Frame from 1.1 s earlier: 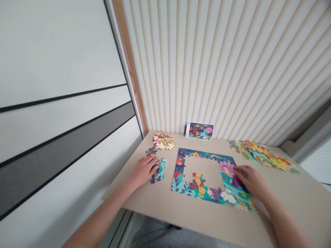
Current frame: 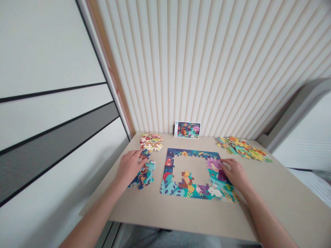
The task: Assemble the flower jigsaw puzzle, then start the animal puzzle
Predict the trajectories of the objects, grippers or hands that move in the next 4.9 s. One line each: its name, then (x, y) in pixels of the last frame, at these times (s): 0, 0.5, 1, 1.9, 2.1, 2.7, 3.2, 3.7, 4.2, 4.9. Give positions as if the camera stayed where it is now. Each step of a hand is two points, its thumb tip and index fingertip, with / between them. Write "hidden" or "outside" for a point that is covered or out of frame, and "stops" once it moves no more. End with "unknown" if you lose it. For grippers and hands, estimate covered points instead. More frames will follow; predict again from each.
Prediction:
dark blue leaf-patterned puzzle piece: (145, 155) (182, 155) (179, 158) stops
reddish-brown puzzle piece: (137, 156) (137, 156) (137, 156) (137, 156) (137, 156) (138, 155) (138, 155) (153, 150) (180, 163) (175, 164)
left hand: (145, 158)/(144, 150) (182, 161)/(181, 150) (166, 158)/(170, 156) (167, 164)/(175, 159) (167, 164)/(174, 159) (152, 155)/(155, 150) (140, 159)/(141, 153) (152, 148)/(153, 145) (170, 157)/(174, 155) (174, 167)/(176, 165)
right hand: (221, 164)/(219, 161) (187, 157)/(183, 158) (183, 156)/(180, 155) (180, 160)/(178, 159) (180, 161)/(178, 160) (187, 156)/(183, 155) (191, 154)/(188, 153) (188, 155)/(185, 155) (181, 164)/(177, 161) (178, 163)/(180, 162)

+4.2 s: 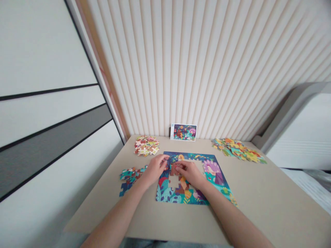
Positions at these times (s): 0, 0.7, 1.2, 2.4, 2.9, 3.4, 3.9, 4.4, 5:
dark brown puzzle piece: hidden hidden hidden (132, 178) (131, 178) (135, 179) (139, 178) (173, 171) (172, 177)
left hand: (166, 162)/(170, 159) (170, 172)/(172, 170) (167, 171)/(170, 170) (131, 170)/(131, 164) (132, 183)/(135, 172) (137, 185)/(136, 177) (144, 178)/(144, 177) (172, 167)/(170, 167) (166, 174)/(169, 172)
right hand: (177, 168)/(174, 166) (174, 168)/(176, 167) (176, 172)/(173, 168) (179, 169)/(175, 168) (184, 163)/(180, 162) (183, 163)/(180, 163) (181, 165)/(177, 165) (176, 168)/(173, 168) (178, 177)/(172, 174)

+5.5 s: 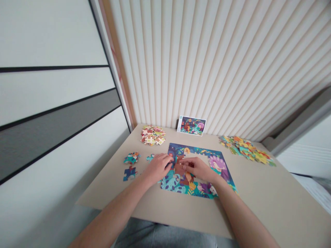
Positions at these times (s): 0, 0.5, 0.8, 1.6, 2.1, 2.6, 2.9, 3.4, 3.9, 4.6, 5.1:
navy blue puzzle piece: (129, 174) (129, 174) (129, 174) (129, 174) (129, 174) (129, 174) (129, 174) (129, 174) (131, 173) (128, 175) (169, 154)
left hand: (171, 164)/(174, 163) (172, 166)/(174, 164) (174, 174)/(177, 165) (176, 174)/(178, 170) (181, 178)/(186, 171) (179, 179)/(184, 175) (179, 177)/(182, 172) (169, 194)/(172, 193) (127, 178)/(129, 171) (130, 176)/(133, 165) (174, 153)/(173, 152)
right hand: (183, 167)/(178, 165) (183, 170)/(177, 168) (182, 170)/(178, 168) (183, 172)/(184, 172) (199, 149)/(198, 153) (197, 152)/(197, 155) (199, 152)/(198, 154) (197, 153)/(197, 157) (196, 154)/(196, 158) (195, 155)/(195, 160) (191, 154)/(190, 160)

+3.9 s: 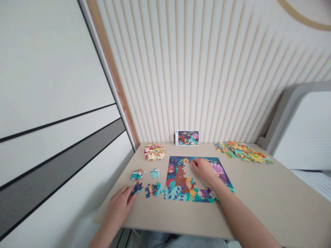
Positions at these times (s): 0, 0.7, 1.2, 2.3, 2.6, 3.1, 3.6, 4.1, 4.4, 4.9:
navy blue puzzle piece: (137, 188) (135, 189) (168, 165) (195, 157) (191, 161) (189, 163) (187, 164) (169, 178) (158, 184) (150, 189)
left hand: (134, 193)/(135, 187) (137, 191)/(138, 181) (171, 163)/(171, 163) (176, 165)/(180, 164) (175, 166)/(179, 165) (177, 167)/(181, 167) (153, 155)/(156, 152) (136, 177)/(134, 170) (141, 178)/(139, 170) (137, 180)/(137, 172)
right hand: (193, 162)/(194, 166) (191, 163)/(193, 168) (187, 163)/(188, 169) (198, 155)/(199, 154) (195, 159)/(194, 158) (193, 161)/(192, 160) (189, 162)/(189, 162) (173, 177)/(172, 176) (168, 192)/(162, 188) (167, 203)/(155, 198)

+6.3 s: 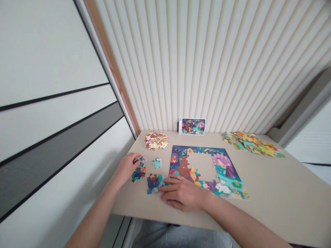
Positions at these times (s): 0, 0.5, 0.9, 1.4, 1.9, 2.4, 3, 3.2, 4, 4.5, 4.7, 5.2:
blue puzzle piece with orange petals: (138, 159) (184, 148) (197, 150) (192, 156) stops
left hand: (140, 160)/(141, 157) (183, 148)/(180, 144) (185, 156)/(187, 155) (185, 160)/(190, 156) (186, 162)/(192, 159) (186, 165)/(190, 164) (142, 166)/(140, 163) (143, 163)/(143, 160) (154, 179)/(154, 171) (151, 186)/(155, 175) (151, 187)/(153, 179) (151, 188)/(154, 176)
right hand: (170, 205)/(163, 203) (188, 154)/(187, 152) (200, 149)/(198, 148) (194, 153)/(194, 153) (196, 155)/(194, 155) (200, 153)/(198, 155) (200, 153)/(199, 156) (199, 153)/(199, 157) (200, 153)/(199, 157) (202, 151)/(200, 154) (207, 148)/(204, 150) (206, 149)/(204, 151)

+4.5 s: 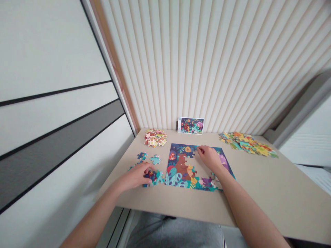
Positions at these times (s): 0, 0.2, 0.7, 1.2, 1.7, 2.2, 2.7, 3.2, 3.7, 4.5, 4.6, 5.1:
navy blue puzzle piece: (151, 176) (150, 175) (149, 175) (143, 163) (141, 164) stops
blue puzzle piece with orange and teal marks: (150, 178) (150, 178) (149, 177) (147, 162) (162, 150) (201, 149) (201, 153) (200, 153) (199, 153) (190, 154) (191, 154) (205, 152)
left hand: (150, 181)/(154, 171) (150, 181)/(152, 174) (149, 183)/(153, 172) (150, 164)/(152, 156) (163, 151)/(165, 146) (181, 150)/(185, 148) (187, 159)/(190, 159) (188, 160)/(191, 159) (188, 157)/(191, 151) (190, 159)/(188, 145) (190, 161)/(188, 145) (188, 158)/(192, 150)
right hand: (199, 149)/(198, 152) (204, 147)/(202, 148) (203, 147)/(201, 150) (202, 148)/(200, 151) (191, 151)/(188, 150) (200, 150)/(201, 148) (199, 155)/(199, 150) (198, 154)/(196, 152) (199, 150)/(196, 150) (193, 153)/(191, 152) (193, 152)/(192, 152) (203, 152)/(205, 153)

